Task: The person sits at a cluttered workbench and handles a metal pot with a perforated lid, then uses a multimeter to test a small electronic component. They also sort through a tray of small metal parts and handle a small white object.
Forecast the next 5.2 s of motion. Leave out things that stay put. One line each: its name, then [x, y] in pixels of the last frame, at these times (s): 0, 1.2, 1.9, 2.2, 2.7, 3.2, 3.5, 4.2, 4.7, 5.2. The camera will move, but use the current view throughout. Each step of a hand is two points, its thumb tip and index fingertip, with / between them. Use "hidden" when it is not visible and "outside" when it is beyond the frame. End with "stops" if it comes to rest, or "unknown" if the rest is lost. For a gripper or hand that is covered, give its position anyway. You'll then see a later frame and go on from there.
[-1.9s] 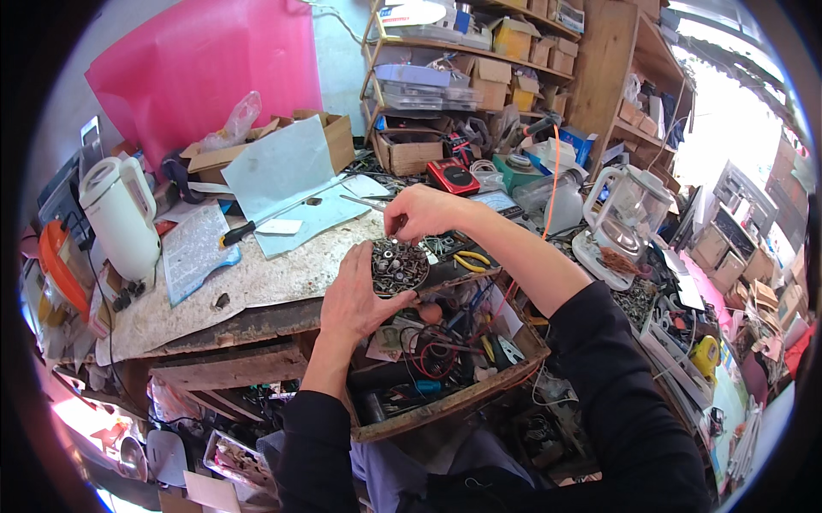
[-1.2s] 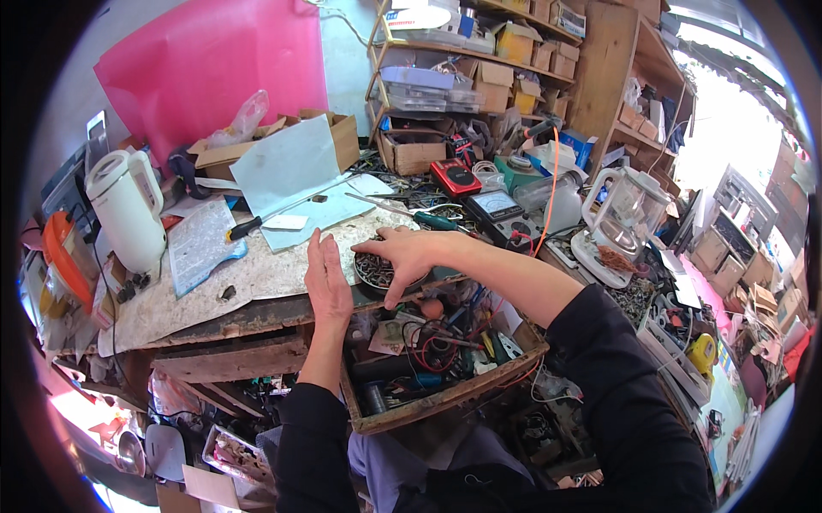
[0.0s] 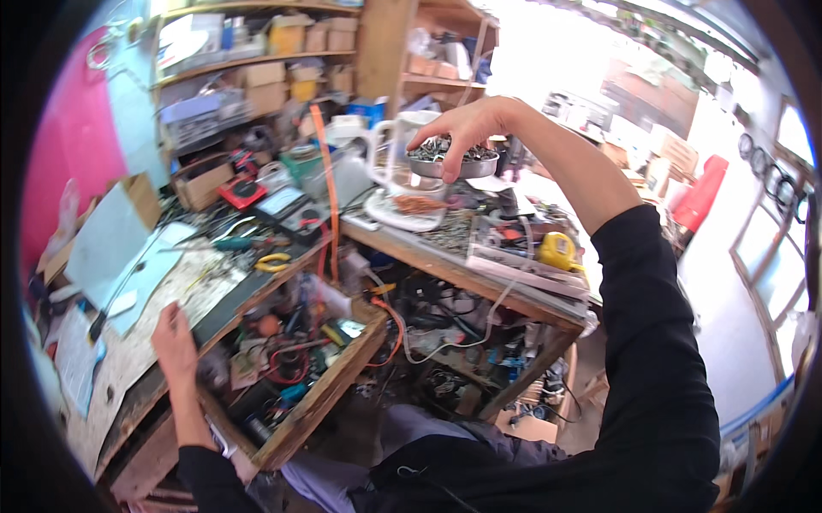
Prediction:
round metal tin of screws: [452, 159] [543, 205] [543, 205] [543, 205] hidden hidden hidden hidden hidden hidden
light blue sheet: [123, 260] [123, 260] [123, 260] [123, 260] [123, 260] [123, 260] [124, 263] [134, 305] [158, 330] [167, 324]
flat white and blue rectangular piece: [122, 304] [122, 304] [122, 304] [122, 304] [122, 304] [122, 304] [122, 304] [122, 304] [122, 304] [137, 324]
right hand: [453, 180]/[417, 148] [543, 206]/[542, 194] [544, 189]/[540, 171] [545, 77]/[550, 87] [237, 280]/[237, 275] [210, 274]/[209, 267] [164, 293]/[162, 289] [184, 308]/[180, 298] [197, 340]/[198, 323] [159, 322]/[161, 313]

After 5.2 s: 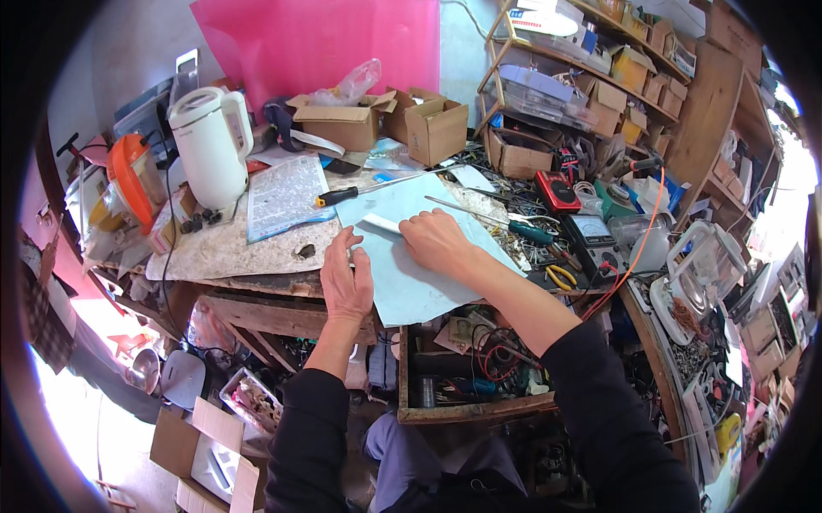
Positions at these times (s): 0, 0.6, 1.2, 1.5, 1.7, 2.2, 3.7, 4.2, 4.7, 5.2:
flat white and blue rectangular piece: [383, 223] [475, 185] stops
small dark brown scrap: [422, 186] [422, 186] [436, 231] [419, 226] [436, 205] hidden hidden hidden hidden hidden
red and black portable radio: [556, 192] [556, 192] [556, 192] [556, 192] [556, 192] [556, 192] [556, 192] [576, 184] [539, 168] [444, 233]
left hand: [358, 251]/[348, 229] [367, 252]/[353, 229] [371, 253]/[356, 230] [369, 254]/[354, 230] [376, 253]/[361, 232] [378, 255]/[371, 245] [377, 256]/[371, 248] [405, 255]/[393, 250] [401, 248]/[386, 239] [322, 342]/[318, 325]
right hand: [406, 237]/[412, 232] [483, 193]/[486, 183] [451, 229]/[445, 218] [445, 229]/[440, 223] [436, 216]/[428, 207] [275, 338]/[259, 336] [502, 208]/[501, 208] [576, 199]/[579, 173] [547, 188]/[553, 154] [449, 258]/[468, 193]

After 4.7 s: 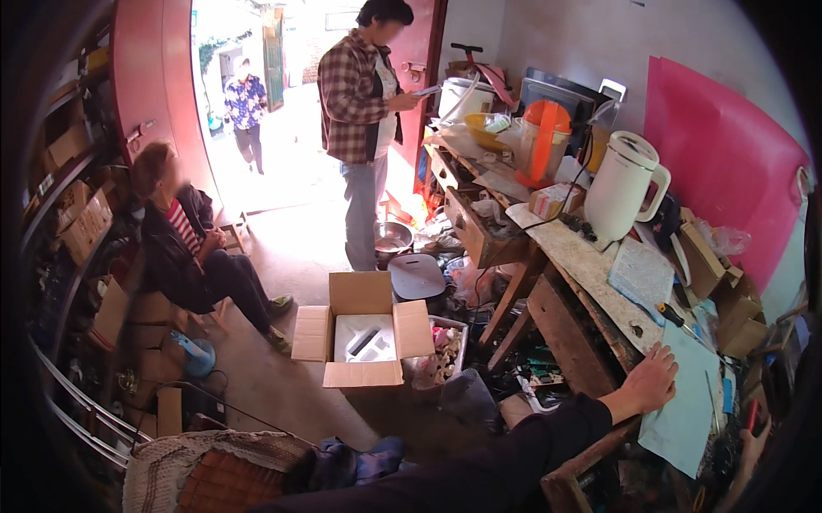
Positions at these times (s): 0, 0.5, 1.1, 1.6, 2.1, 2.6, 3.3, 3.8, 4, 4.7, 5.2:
red and black portable radio: [755, 416] [702, 400] [691, 407] stops
crumpled white tissue: hidden hidden hidden hidden hidden hidden [605, 492] [524, 453] [505, 452] [497, 429] hidden
left hand: [670, 383]/[669, 369] [591, 385]/[597, 373] [511, 390]/[545, 407] [471, 385]/[478, 385] [480, 424]/[498, 417] [496, 447]/[508, 447] [557, 484]/[563, 479] [515, 456]/[521, 444] [502, 444]/[508, 435] [488, 419]/[506, 428] [482, 412]/[503, 410]
right hand: [745, 435]/[767, 414] [687, 418]/[727, 390] [531, 415]/[567, 377] [488, 432]/[502, 419] [479, 433]/[516, 407] outside [609, 505]/[611, 501] [518, 458]/[522, 449] [520, 450]/[513, 449] [474, 458]/[489, 439] [471, 427]/[496, 391]

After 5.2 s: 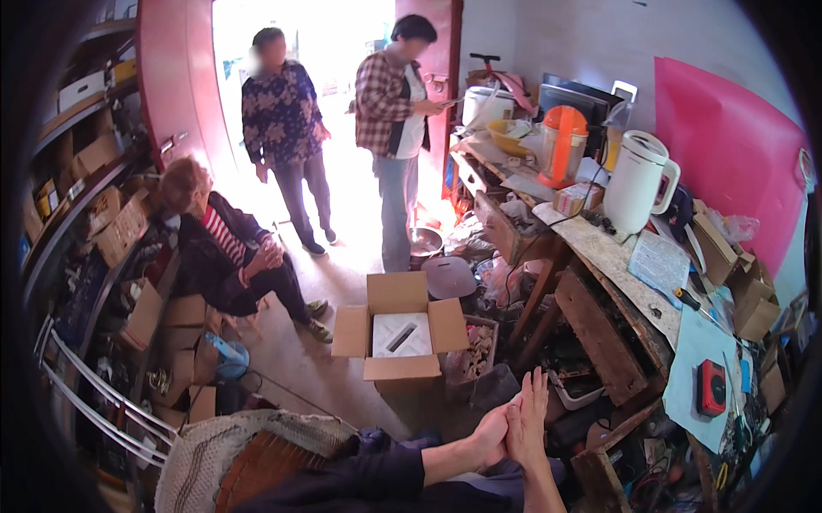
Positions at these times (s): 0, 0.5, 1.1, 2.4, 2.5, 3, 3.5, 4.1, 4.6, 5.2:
crumpled white tissue: hidden hidden [560, 393] [525, 422] [530, 423] [523, 440] [535, 451] [523, 442] [480, 440] hidden
left hand: [518, 396]/[537, 395] [522, 407]/[535, 415] [521, 421]/[541, 415] [528, 411]/[529, 424] [530, 412]/[535, 425] [522, 434]/[519, 438] [523, 459]/[535, 457] [521, 439]/[523, 441] [485, 430]/[481, 441] [468, 361]/[455, 357]
right hand: [509, 407]/[531, 374] [520, 417]/[527, 401] [574, 380]/[551, 405] [518, 424]/[528, 415] [526, 423]/[537, 411] [532, 439]/[532, 433] [533, 451]/[536, 451] [541, 457]/[539, 448] [552, 492]/[551, 485] [553, 507]/[552, 502]

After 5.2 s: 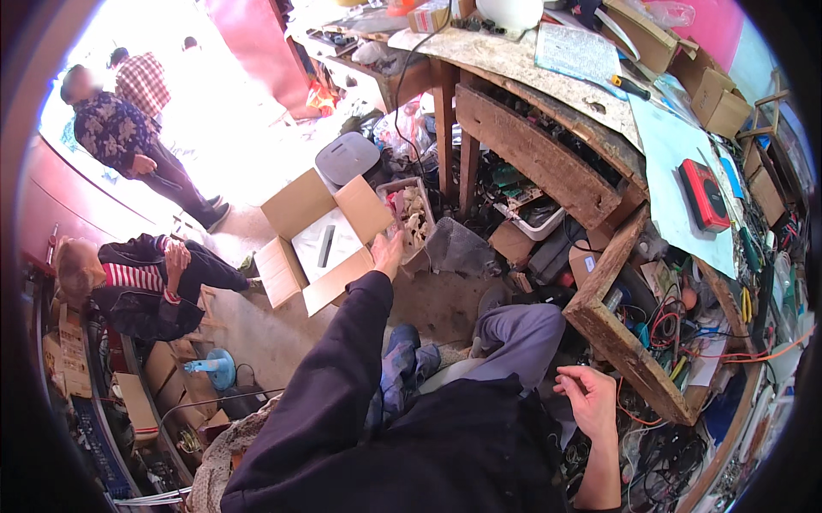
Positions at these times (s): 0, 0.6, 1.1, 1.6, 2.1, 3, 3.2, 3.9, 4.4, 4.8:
red and black portable radio: [704, 195] [704, 195] [704, 195] [704, 195] [704, 195] [704, 195] [697, 187] [678, 296] [669, 314] [668, 328]
open cardboard box with white foam: [324, 242] [319, 254] [253, 350] [277, 345] [256, 361] hidden hidden hidden hidden hidden
left hand: [403, 234]/[390, 235] [326, 294]/[325, 285] [383, 351]/[385, 341] [383, 355]/[385, 346] [385, 361]/[387, 352] [345, 313]/[348, 307] [407, 255]/[410, 248] [647, 324]/[662, 296] [632, 333]/[658, 294] [631, 337]/[665, 299]
right hand: [568, 377]/[564, 370] [651, 350]/[652, 338] [637, 336]/[638, 332] [636, 337]/[638, 335] [640, 334]/[639, 332] [706, 254]/[729, 237] [685, 210]/[720, 180] [644, 326]/[713, 319] [689, 357]/[704, 318] [684, 356]/[695, 324]

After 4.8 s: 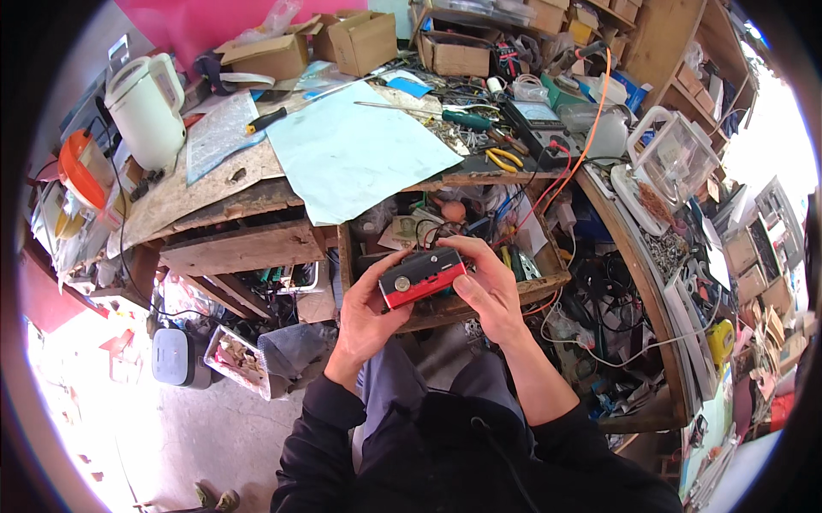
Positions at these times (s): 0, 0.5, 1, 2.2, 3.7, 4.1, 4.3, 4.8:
red and black portable radio: [421, 276] [429, 285] [424, 282] [400, 265] [405, 281] [410, 254] [413, 247] [412, 259]
left hand: [411, 308]/[406, 253] [417, 313]/[408, 264] [415, 307]/[369, 235] [367, 246]/[390, 250] [373, 262]/[381, 250] [375, 240]/[380, 230] [377, 232]/[384, 222] [368, 227]/[405, 231]
right hand: [457, 279]/[447, 242] [466, 299]/[454, 256] [473, 298]/[463, 258] [457, 242]/[445, 231] [456, 248]/[444, 250] [455, 266]/[438, 230] [455, 269]/[445, 226] [425, 302]/[424, 236]

